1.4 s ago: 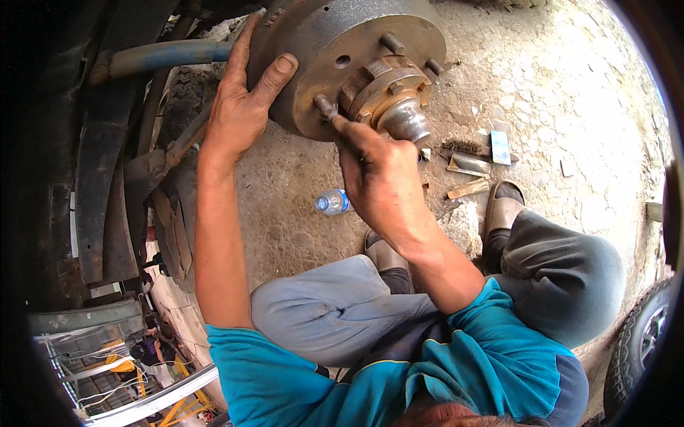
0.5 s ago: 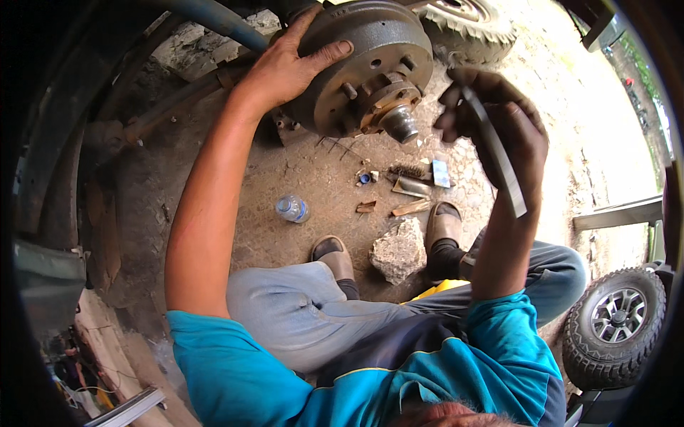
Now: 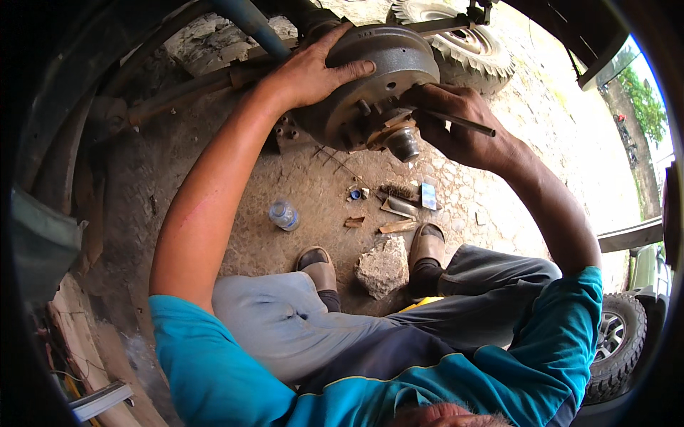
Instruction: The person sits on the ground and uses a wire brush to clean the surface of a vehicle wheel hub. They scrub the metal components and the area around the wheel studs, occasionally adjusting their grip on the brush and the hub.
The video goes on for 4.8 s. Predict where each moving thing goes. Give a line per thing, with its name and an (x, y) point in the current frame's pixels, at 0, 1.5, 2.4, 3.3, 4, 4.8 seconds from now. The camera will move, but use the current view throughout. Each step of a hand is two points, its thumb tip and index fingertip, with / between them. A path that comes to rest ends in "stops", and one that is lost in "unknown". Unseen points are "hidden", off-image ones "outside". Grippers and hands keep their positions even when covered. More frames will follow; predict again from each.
small wire brush with gray handle: (449, 118) (448, 109) (478, 106) (445, 148) (481, 125) (463, 121)
right hand: (419, 116)/(409, 105) (420, 113)/(413, 104) (447, 96)/(442, 96) (409, 141)/(407, 117) (470, 121)/(465, 120) (447, 115)/(439, 113)

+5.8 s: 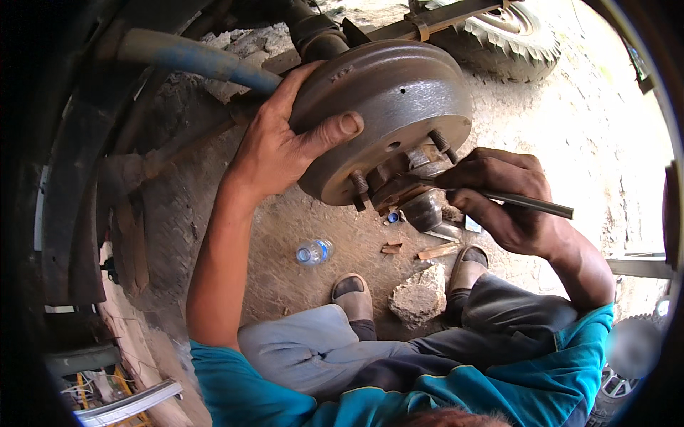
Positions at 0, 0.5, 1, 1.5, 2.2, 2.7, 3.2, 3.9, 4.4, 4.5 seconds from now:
small wire brush with gray handle: (489, 194) (448, 159) (455, 153) (457, 148) (463, 137) (445, 127) (454, 137) (462, 131) (461, 139) (455, 135)
left hand: (367, 130)/(327, 67) (367, 122)/(329, 62) (340, 83)/(340, 71) (333, 73)/(347, 68) (336, 70)/(346, 71) (333, 70)/(346, 68) (337, 72)/(345, 70) (338, 71)/(349, 70) stops
right hand: (455, 201)/(454, 185) (401, 164)/(397, 151) (410, 161)/(410, 154) (413, 155)/(412, 148) (413, 146)/(406, 140) (405, 146)/(396, 135) (409, 147)/(401, 141) (403, 150)/(393, 137) (412, 149)/(405, 136) (409, 150)/(399, 137)

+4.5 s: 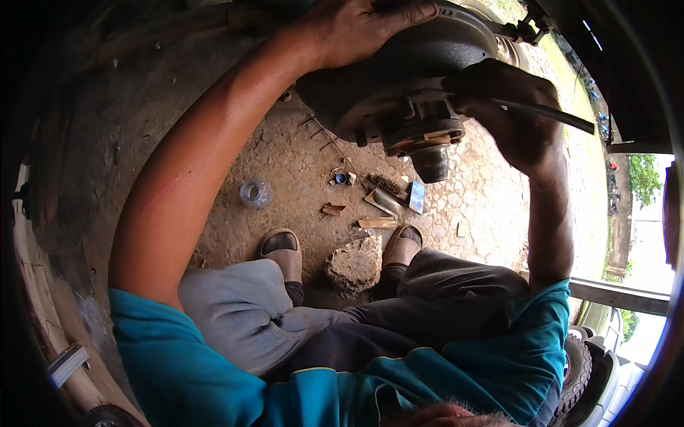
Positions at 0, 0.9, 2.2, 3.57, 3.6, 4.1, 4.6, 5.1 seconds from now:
small wire brush with gray handle: (513, 106) (493, 97) (605, 164) (522, 133) (522, 131) (503, 135) (495, 139) (500, 137)
left hand: (437, 9)/(423, 15) (432, 9)/(415, 18) (402, 3)/(389, 12) outside/(359, 7) outside/(358, 6) outside/(352, 6) outside outside/(356, 1)
right hand: (465, 100)/(461, 86) (453, 95)/(445, 77) (573, 144)/(554, 118) (504, 120)/(495, 102) (503, 119)/(494, 101) (478, 115)/(484, 100) (468, 111)/(480, 96) (469, 111)/(479, 93)

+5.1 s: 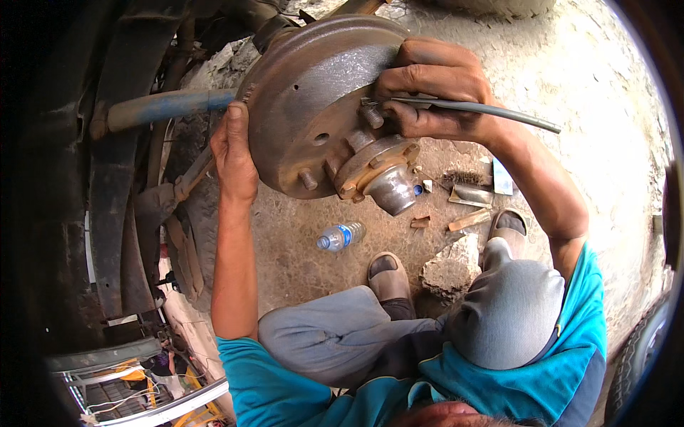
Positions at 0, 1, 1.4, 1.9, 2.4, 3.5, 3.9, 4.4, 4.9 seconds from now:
small wire brush with gray handle: (460, 106) (469, 114) (473, 112) (469, 106) (475, 108) (489, 123) (460, 132) (449, 145) (460, 127)
left hand: (229, 107)/(258, 97) (228, 107)/(256, 96) (232, 107)/(261, 94) (235, 104)/(265, 97) (238, 105)/(267, 96) (225, 114)/(256, 100) (221, 116)/(251, 99) (219, 114)/(244, 96) (217, 115)/(242, 95)
right hand: (391, 114)/(378, 90) (389, 110)/(378, 92) (393, 111)/(382, 93) (384, 108)/(375, 95) (390, 109)/(381, 94) (416, 116)/(416, 107) (395, 125)/(397, 106) (386, 134)/(385, 117) (388, 131)/(382, 122)

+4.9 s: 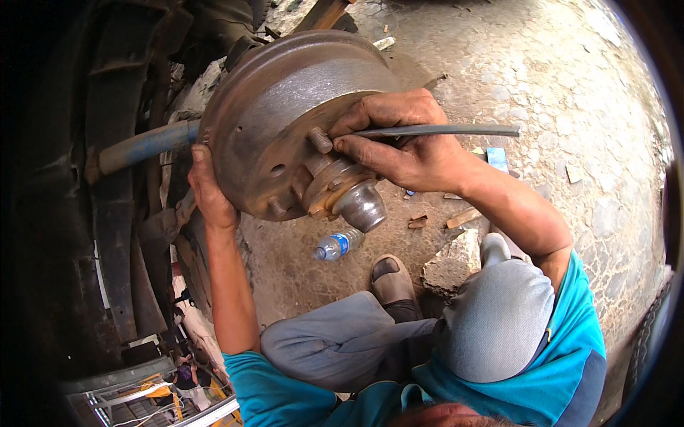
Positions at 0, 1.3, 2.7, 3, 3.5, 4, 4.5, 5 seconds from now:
small wire brush with gray handle: (425, 130) (423, 133) (421, 133) (423, 128) (423, 155) (429, 142) (428, 130) (424, 146)
left hand: (193, 150)/(216, 123) (194, 150)/(217, 125) (191, 147)/(223, 126) (189, 145)/(225, 125) (190, 148)/(227, 127) (192, 145)/(228, 125) (192, 146)/(228, 124) (205, 143)/(236, 130)
right hand: (347, 147)/(341, 138) (353, 133)/(347, 123) (349, 141)/(342, 128) (347, 139)/(341, 126) (346, 145)/(341, 129) (350, 142)/(345, 129) (354, 133)/(344, 121) (345, 151)/(329, 134)

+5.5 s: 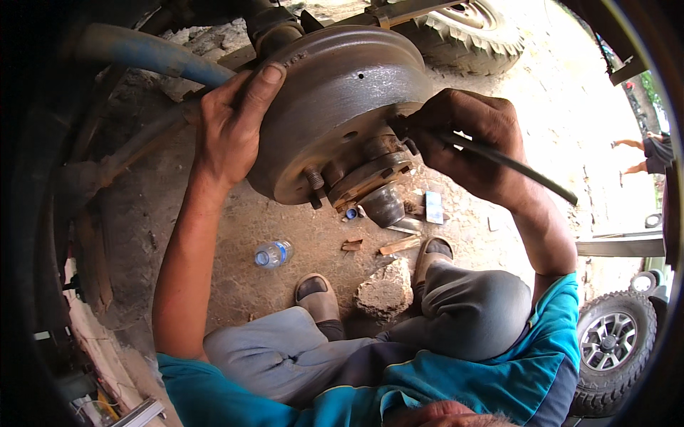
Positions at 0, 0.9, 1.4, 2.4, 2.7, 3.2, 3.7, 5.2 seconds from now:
small wire brush with gray handle: (488, 153) (490, 149) (452, 201) (428, 218) (426, 218) (429, 225) (438, 216) (428, 220)
left hand: (275, 66)/(284, 80) (277, 65)/(289, 76) (278, 69)/(287, 80) (277, 72)/(284, 90) (277, 69)/(288, 85) (280, 70)/(289, 80) (279, 69)/(287, 83) (310, 60)/(295, 65)
right hand: (421, 142)/(418, 131) (412, 132)/(416, 122) (398, 147)/(404, 132) (407, 154)/(404, 137) (401, 169)/(395, 149) (400, 167)/(400, 155) (401, 161)/(400, 146) (392, 180)/(397, 156)

